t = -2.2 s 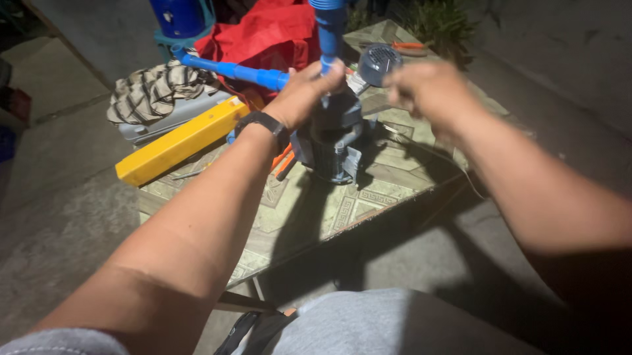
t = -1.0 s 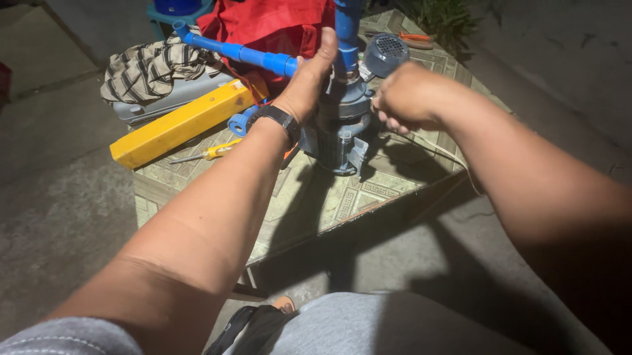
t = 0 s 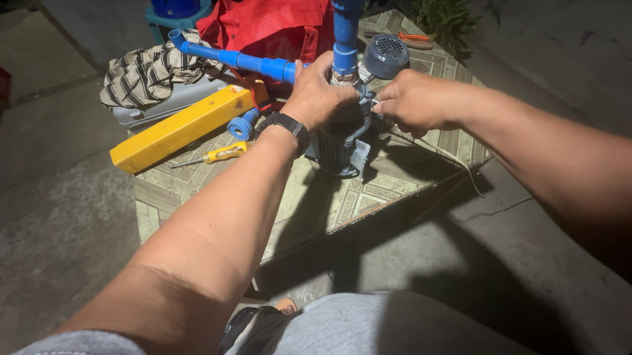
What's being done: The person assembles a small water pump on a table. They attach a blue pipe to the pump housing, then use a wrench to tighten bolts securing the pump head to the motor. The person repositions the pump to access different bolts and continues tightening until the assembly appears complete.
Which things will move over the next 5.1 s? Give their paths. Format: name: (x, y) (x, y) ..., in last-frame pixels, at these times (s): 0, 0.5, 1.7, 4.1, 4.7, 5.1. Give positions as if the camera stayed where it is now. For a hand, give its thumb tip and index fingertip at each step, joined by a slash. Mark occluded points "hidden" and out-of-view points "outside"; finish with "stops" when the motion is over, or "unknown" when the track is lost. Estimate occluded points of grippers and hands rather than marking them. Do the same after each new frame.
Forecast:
small silver wrench: (377, 103) (376, 100) (368, 105) (373, 87) (383, 103) (371, 111)
left hand: (355, 94)/(351, 71) (350, 91)/(349, 67) (355, 65)/(339, 63) unknown
right hand: (377, 110)/(376, 123) (373, 106)/(388, 119) (376, 111)/(383, 110) (394, 109)/(397, 97) (381, 111)/(402, 117) (371, 116)/(382, 131)

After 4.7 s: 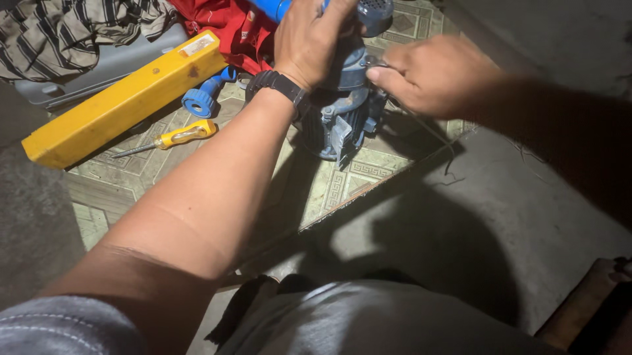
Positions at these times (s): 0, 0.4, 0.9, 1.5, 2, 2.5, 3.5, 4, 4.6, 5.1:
water pump with blue pipes: (344, 89) (342, 88) (339, 93) (338, 92) (344, 98) (346, 99) (344, 102) (343, 95) stops
small silver wrench: (383, 65) (369, 75) (365, 69) (371, 71) (375, 65) (379, 58) (383, 63) (377, 61) (408, 43) (365, 130)
left hand: outside/(350, 19) outside/(348, 22) outside/(346, 4) outside/(348, 5) outside/(333, 4) (348, 12)/(336, 30) (350, 15)/(334, 32) outside/(332, 20) outside/(358, 27) (368, 0)/(358, 41)
right hand: (382, 76)/(404, 84) (369, 83)/(380, 102) (360, 73)/(374, 97) (368, 79)/(386, 91) (391, 89)/(397, 81) (401, 93)/(413, 86) (435, 71)/(436, 75) (387, 82)/(395, 75) (418, 40)/(412, 55) (363, 115)/(347, 117)

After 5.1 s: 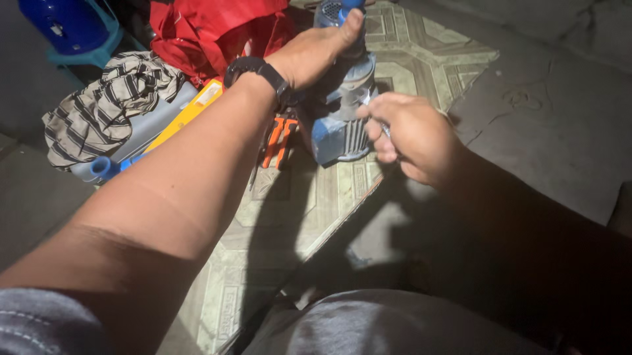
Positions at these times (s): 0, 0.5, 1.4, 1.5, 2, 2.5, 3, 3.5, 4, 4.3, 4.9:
water pump with blue pipes: (350, 99) (344, 100) (337, 99) (338, 99) (336, 99) (335, 101) (336, 102) (337, 100) (340, 103) (335, 108) (333, 105)
small silver wrench: (380, 120) (359, 97) (358, 83) (356, 84) (355, 81) (355, 80) (353, 81) (355, 80) (358, 93) (351, 93) (365, 108)
left hand: (352, 18)/(349, 53) (349, 16)/(349, 42) (346, 8)/(348, 44) (347, 9)/(345, 43) (346, 9)/(344, 46) (349, 7)/(342, 43) (344, 20)/(330, 42) (342, 20)/(339, 44) (352, 21)/(327, 30) stops
right hand: (375, 109)/(361, 115) (363, 103)/(358, 108) (358, 84)/(363, 87) (360, 83)/(368, 89) (357, 86)/(367, 93) (355, 88)/(369, 92) (354, 91)/(375, 97) (358, 87)/(371, 89) (362, 102)/(367, 115) (349, 99)/(347, 107) (356, 89)/(352, 102)

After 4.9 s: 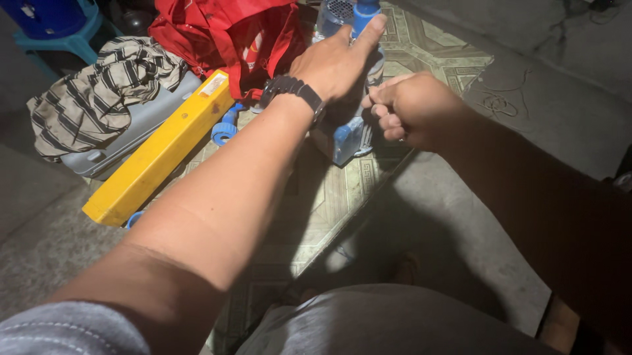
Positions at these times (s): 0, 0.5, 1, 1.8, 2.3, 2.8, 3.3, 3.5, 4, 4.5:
water pump with blue pipes: (352, 106) (352, 104) (348, 108) (355, 107) (365, 99) (352, 100) (350, 94) (349, 93) (350, 102) (357, 104)
small silver wrench: (385, 110) (391, 107) (383, 124) (387, 88) (424, 99) (374, 126) (360, 121) (354, 121) (384, 119) (383, 82)
left hand: (379, 21)/(347, 28) (381, 23)/(351, 29) (379, 23)/(347, 32) (380, 29)/(354, 48) (382, 27)/(359, 41) (381, 25)/(361, 41) (381, 26)/(360, 38) (379, 28)/(357, 46) (381, 24)/(356, 38) (383, 26)/(360, 40)
right hand: (377, 92)/(373, 104) (390, 104)/(383, 118) (373, 92)/(366, 102) (386, 89)/(385, 105) (401, 84)/(405, 103) (367, 92)/(361, 104) (366, 88)/(354, 95) (363, 89)/(350, 97) (375, 90)/(371, 101) (386, 82)/(396, 98)

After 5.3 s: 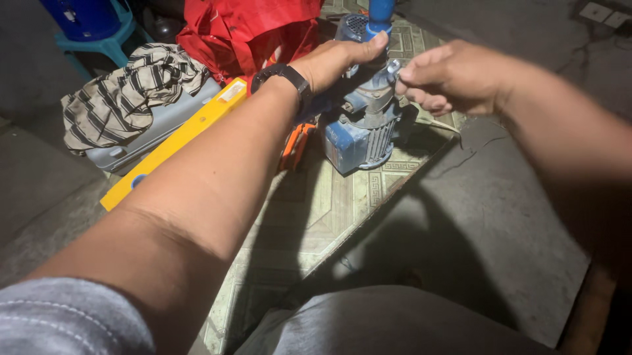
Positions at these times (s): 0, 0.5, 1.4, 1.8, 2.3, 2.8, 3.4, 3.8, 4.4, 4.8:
small silver wrench: (399, 73) (404, 78) (391, 125) (401, 151) (409, 163) (415, 151) (397, 124) (388, 125) (393, 86) (402, 101)
left hand: (380, 39)/(379, 60) (361, 109)/(340, 56) (342, 106)/(325, 75) (344, 105)/(329, 75) (340, 97)/(318, 69) (327, 97)/(313, 78) (334, 106)/(323, 92) (341, 107)/(322, 75) stops
right hand: (407, 77)/(405, 92) (404, 85)/(401, 91) (385, 114)/(379, 117) (395, 132)/(387, 135) (405, 147)/(396, 147) (406, 135)/(399, 138) (387, 109)/(381, 113) (381, 107)/(375, 110) (396, 85)/(393, 98) (401, 103)/(393, 112)

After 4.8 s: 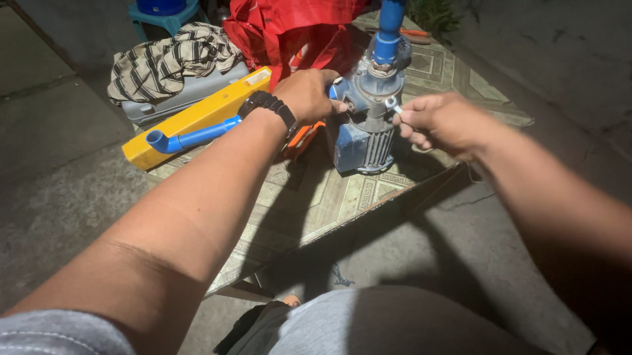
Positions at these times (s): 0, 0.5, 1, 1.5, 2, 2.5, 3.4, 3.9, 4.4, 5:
small silver wrench: (403, 114) (372, 134) (400, 118) (402, 111) (423, 75) (415, 133) (381, 141) (378, 142) (394, 102) (382, 138)
left hand: (344, 110)/(337, 80) (344, 110)/(337, 79) (341, 112)/(336, 82) (324, 119)/(306, 94) (315, 104)/(310, 90) (328, 123)/(313, 99) (329, 119)/(317, 98) (328, 120)/(316, 98) (324, 120)/(313, 98) (319, 118)/(311, 98)
right hand: (402, 116)/(394, 124) (374, 116)/(367, 120) (392, 110)/(390, 119) (403, 111)/(398, 121) (399, 57)/(411, 50) (400, 108)/(395, 105) (377, 123)/(374, 124) (374, 117)/(370, 119) (394, 103)/(407, 110) (379, 115)/(372, 122)

